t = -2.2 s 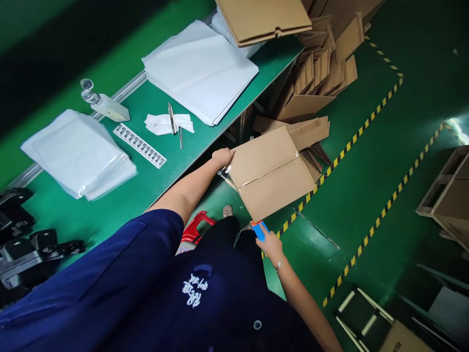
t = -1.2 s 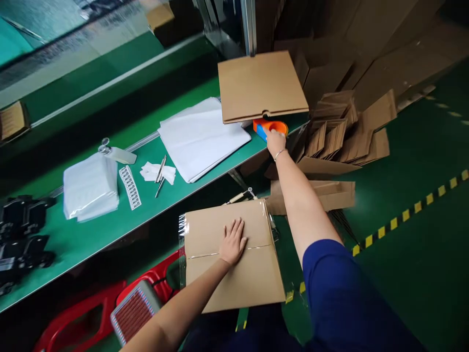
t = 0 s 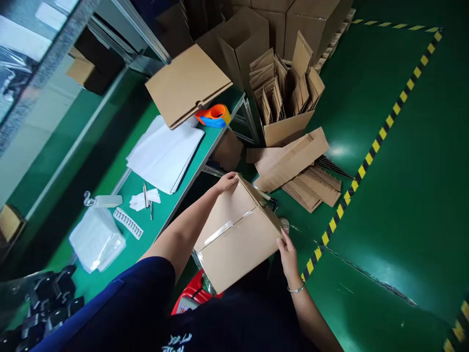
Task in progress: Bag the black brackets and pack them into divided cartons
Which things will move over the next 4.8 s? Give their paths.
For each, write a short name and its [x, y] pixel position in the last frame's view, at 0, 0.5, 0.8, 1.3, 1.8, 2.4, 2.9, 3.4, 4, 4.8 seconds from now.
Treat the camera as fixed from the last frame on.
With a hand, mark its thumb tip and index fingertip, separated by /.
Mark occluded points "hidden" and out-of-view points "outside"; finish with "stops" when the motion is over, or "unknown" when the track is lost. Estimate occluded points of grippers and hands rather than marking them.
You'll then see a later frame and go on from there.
brown cardboard carton: [236, 233] [239, 230] [233, 224] [225, 225] [215, 240] [208, 249] [213, 244] [210, 245] [216, 237] [224, 230]
left hand: [238, 178]/[238, 175] [242, 167]/[241, 167] [218, 202]/[219, 199] [200, 235]/[195, 227] [175, 242]/[185, 234] [215, 284]/[214, 278] [214, 279]/[212, 272] [173, 234]/[175, 226] [193, 246]/[202, 237] [204, 266]/[207, 257]
right hand: [279, 240]/[281, 231] [282, 218]/[278, 216] [246, 178]/[245, 176] [218, 240]/[211, 230] [214, 234]/[210, 222] [175, 229]/[183, 221] [180, 226]/[185, 221] [199, 227]/[197, 213] [204, 223]/[200, 211] [245, 225]/[240, 210]

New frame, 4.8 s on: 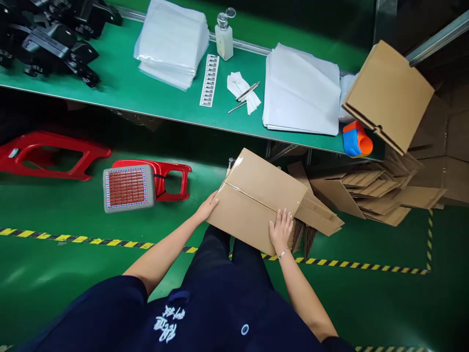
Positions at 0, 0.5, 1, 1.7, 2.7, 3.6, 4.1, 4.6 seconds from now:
brown cardboard carton: [256, 200] [252, 216] [253, 210] [251, 206] [251, 214] [250, 214] [245, 199] [243, 200]
slim utility knife: [248, 92] [248, 92] [248, 92] [248, 92] [248, 92] [248, 92] [248, 92] [258, 83]
left hand: [219, 198]/[219, 190] [213, 224]/[216, 216] [207, 204]/[209, 208] [221, 205]/[213, 190] [216, 199]/[212, 194] [216, 197]/[212, 196] [216, 199]/[214, 196] [216, 201]/[214, 196]
right hand: [273, 220]/[281, 209] [291, 198]/[296, 187] [289, 177]/[288, 173] [287, 178]/[286, 174] [263, 200]/[261, 190] [266, 199]/[262, 190] [232, 91]/[237, 90] [242, 71]/[247, 75]

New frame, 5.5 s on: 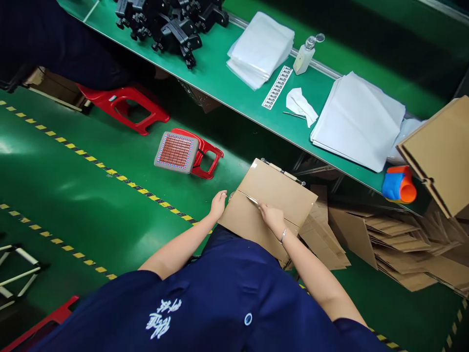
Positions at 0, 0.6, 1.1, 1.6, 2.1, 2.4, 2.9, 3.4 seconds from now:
slim utility knife: [254, 202] [327, 249] [262, 187] [262, 187] [261, 187] [266, 186] [314, 206] [313, 207]
left hand: [224, 193]/[228, 191] [241, 203]/[247, 198] [270, 218]/[272, 214] [272, 220]/[272, 213] [270, 220]/[272, 215] stops
right hand: [261, 209]/[258, 201] [330, 251]/[328, 249] [270, 189]/[269, 188] [271, 189]/[269, 188] [271, 189]/[269, 188] [278, 190]/[275, 189] [324, 217]/[317, 213] [321, 218]/[315, 213]

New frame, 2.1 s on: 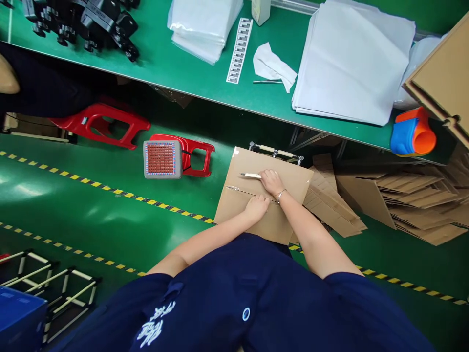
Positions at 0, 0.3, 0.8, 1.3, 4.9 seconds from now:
slim utility knife: [251, 175] [256, 173] [317, 184] [317, 185] [260, 175]
left hand: [266, 209]/[267, 203] [270, 210]/[266, 204] [269, 209]/[265, 204] [270, 210]/[265, 204] [260, 236]/[256, 236]
right hand: [260, 176]/[259, 175] [267, 176]/[265, 174] [325, 193]/[317, 189] [322, 194]/[316, 190] [259, 181]/[253, 172]

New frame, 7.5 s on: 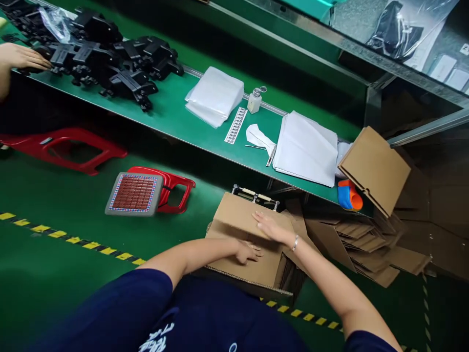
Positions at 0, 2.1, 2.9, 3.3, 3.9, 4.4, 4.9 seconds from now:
brown cardboard carton: [249, 244] [240, 244] [238, 235] [235, 233] [242, 242] [245, 246] [249, 242]
blue and orange tape dispenser: [350, 196] [252, 250] [238, 242] [236, 243] [281, 258] [288, 264] [296, 263]
left hand: [248, 267]/[257, 265] [227, 233]/[222, 234] [206, 213]/[206, 213] [206, 218]/[209, 215] [219, 225]/[218, 210] [276, 237]/[279, 227] [288, 272]/[290, 263]
right hand: [256, 224]/[251, 215] [254, 264]/[249, 246] [235, 250]/[227, 234] [234, 250]/[228, 234] [288, 270]/[277, 253] [301, 277]/[290, 260] [311, 279]/[304, 265]

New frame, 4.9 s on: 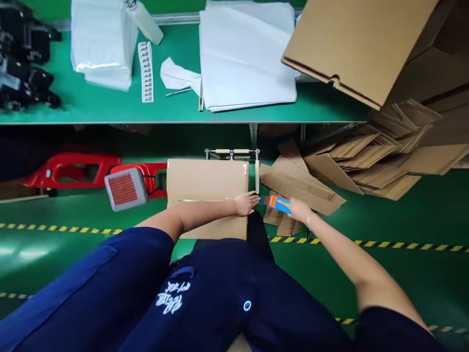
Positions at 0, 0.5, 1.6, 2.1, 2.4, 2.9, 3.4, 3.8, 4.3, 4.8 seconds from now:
brown cardboard carton: [207, 198] [209, 194] [208, 197] [204, 201] [209, 198] [193, 213] [201, 201] [204, 202] [205, 201] [192, 209]
blue and orange tape dispenser: [279, 203] [284, 210] [256, 237] [241, 266] [240, 266] [214, 277] [146, 238] [147, 235] [167, 252] [213, 270]
left hand: [259, 213]/[265, 205] [275, 197]/[275, 193] [248, 158]/[245, 162] [235, 250]/[242, 254] [247, 243]/[247, 236] [221, 253]/[223, 252] [168, 151]/[171, 149] [179, 158]/[180, 155] [179, 163]/[179, 162] [180, 200]/[193, 191]
right hand: [289, 214]/[282, 203] [284, 221]/[291, 207] [250, 255]/[261, 240] [235, 277]/[247, 263] [242, 260]/[249, 250] [203, 289]/[220, 278] [138, 253]/[154, 239] [138, 248]/[155, 234] [156, 264]/[171, 253] [228, 270]/[234, 253]

